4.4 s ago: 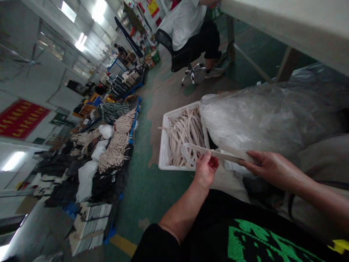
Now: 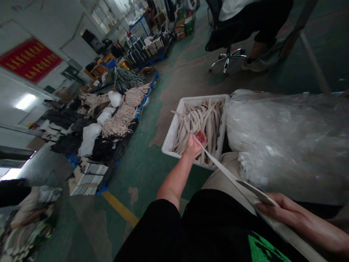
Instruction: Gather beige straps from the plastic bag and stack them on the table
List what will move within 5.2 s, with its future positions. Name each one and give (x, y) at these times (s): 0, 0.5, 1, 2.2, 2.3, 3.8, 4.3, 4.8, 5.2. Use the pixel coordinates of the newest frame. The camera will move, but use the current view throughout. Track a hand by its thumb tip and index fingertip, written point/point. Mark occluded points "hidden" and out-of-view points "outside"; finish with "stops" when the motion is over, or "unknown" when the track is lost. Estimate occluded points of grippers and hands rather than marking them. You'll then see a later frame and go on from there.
bunch of beige straps: hidden hidden (251, 187) (255, 175) (248, 179) hidden (246, 171) (247, 174) (248, 167)
beige strap: (248, 195) (257, 206) (260, 208) (251, 208) (252, 208) (266, 217) (260, 205) (265, 208) (263, 209)
clear plastic sleeve: (204, 150) (221, 153) (220, 154) (217, 147) (218, 147) (218, 144) (222, 141) (222, 143) (232, 146)
left hand: (189, 131)/(198, 129) (217, 157)/(226, 167) (230, 164)/(225, 168) (232, 161)/(226, 163) (234, 161)/(227, 164) (224, 148)/(218, 153) (232, 150)/(224, 155) (232, 150)/(229, 154) (246, 162)/(239, 164)

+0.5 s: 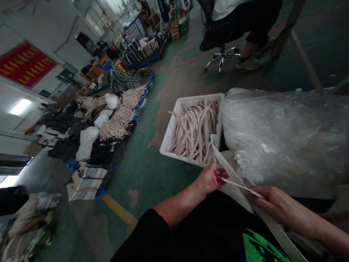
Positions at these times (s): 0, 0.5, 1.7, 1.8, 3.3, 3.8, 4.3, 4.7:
bunch of beige straps: hidden (246, 186) (250, 173) (243, 178) hidden (242, 170) (242, 173) (243, 166)
beige strap: (254, 204) (256, 206) (247, 207) (248, 207) (262, 215) (255, 204) (261, 206) (259, 208)
clear plastic sleeve: (217, 153) (217, 154) (213, 147) (214, 147) (213, 144) (217, 141) (217, 143) (227, 145)
left hand: (214, 157)/(223, 167) (226, 163)/(222, 168) (228, 161)/(222, 162) (229, 161)/(223, 163) (219, 147)/(214, 152) (227, 150)/(220, 155) (227, 150)/(224, 154) (241, 161)/(235, 163)

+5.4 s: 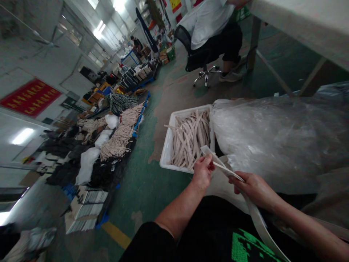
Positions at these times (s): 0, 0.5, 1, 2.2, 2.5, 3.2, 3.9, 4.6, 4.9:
bunch of beige straps: (231, 172) (233, 174) (236, 171) (234, 170) (234, 169) (229, 164) (234, 165) stops
beige strap: (252, 208) (254, 209) (254, 210) (255, 212) (253, 200) (224, 191) (242, 194) (240, 199) (246, 202)
clear plastic sleeve: (210, 154) (211, 155) (216, 156) (219, 159) (217, 156) (222, 166) (238, 185) (240, 193) (246, 198)
left hand: (214, 157)/(213, 161) (211, 153)/(209, 156) (227, 164)/(226, 166) (218, 154)/(217, 158) (204, 140)/(203, 142) (219, 144)/(219, 148) (226, 158)/(224, 161) (228, 163)/(226, 164) (227, 155)/(232, 158)
right hand: (229, 177)/(230, 185) (227, 177)/(232, 187) (228, 172)/(235, 185) (229, 174)/(231, 183) (229, 173)/(230, 182) (224, 168)/(222, 173) (232, 170)/(232, 175) (230, 173)/(228, 176) (227, 170)/(232, 183)

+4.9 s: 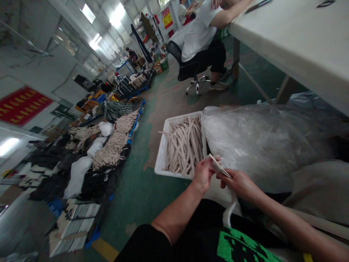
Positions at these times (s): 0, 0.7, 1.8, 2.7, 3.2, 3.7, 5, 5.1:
bunch of beige straps: (221, 168) (221, 173) (227, 175) (273, 134) (258, 156) (275, 149) (246, 156) (239, 159)
beige strap: (232, 202) (236, 204) (235, 192) (229, 199) (173, 120) hidden hidden hidden
clear plastic sleeve: (232, 198) (234, 200) (235, 192) (229, 199) (173, 120) hidden hidden hidden
clear plastic sleeve: hidden hidden hidden hidden hidden hidden (205, 144) (202, 153)
left hand: (213, 158)/(219, 161) (192, 142)/(196, 142) (195, 141)/(195, 143) (218, 162)/(220, 160) (175, 121)/(176, 115) (230, 187)/(231, 175) (207, 146)/(208, 146) (225, 167)/(227, 166)
right hand: (215, 173)/(221, 184) (214, 177)/(218, 188) (225, 186)/(227, 192) (254, 140)/(242, 144) (248, 158)/(239, 166) (262, 152)/(248, 156) (240, 159)/(227, 168) (238, 162)/(226, 175)

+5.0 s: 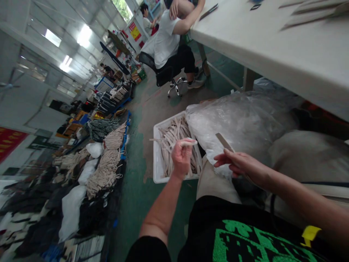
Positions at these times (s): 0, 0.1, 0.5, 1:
bunch of beige straps: (226, 145) (221, 150) (235, 141) (239, 139)
clear plastic sleeve: (188, 143) (188, 153) (209, 155) hidden
left hand: (190, 144)/(191, 145) (210, 160)/(212, 159) (238, 186)/(239, 177) (261, 246)/(251, 220)
right hand: (222, 149)/(214, 160) (220, 153)/(214, 167) (223, 150)/(232, 157) (225, 147)/(228, 152)

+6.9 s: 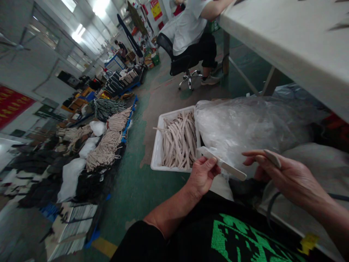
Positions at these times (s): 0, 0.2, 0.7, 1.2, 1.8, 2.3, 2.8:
bunch of beige straps: (274, 159) (241, 179) (244, 162) (247, 145) (246, 144) (265, 133) (258, 140)
clear plastic sleeve: (208, 154) (220, 162) (224, 180) (212, 208) (203, 202) (214, 192) (158, 158)
beige strap: (228, 168) (241, 190) (224, 180) (202, 209) (203, 202) (205, 195) (158, 158)
left hand: (217, 159)/(215, 160) (224, 164)/(223, 166) (179, 145)/(186, 143) (201, 150)/(202, 154) (234, 159)/(234, 169) (199, 173)/(197, 173) (147, 138)/(143, 131)
right hand: (250, 157)/(238, 157) (239, 176)/(224, 168) unknown

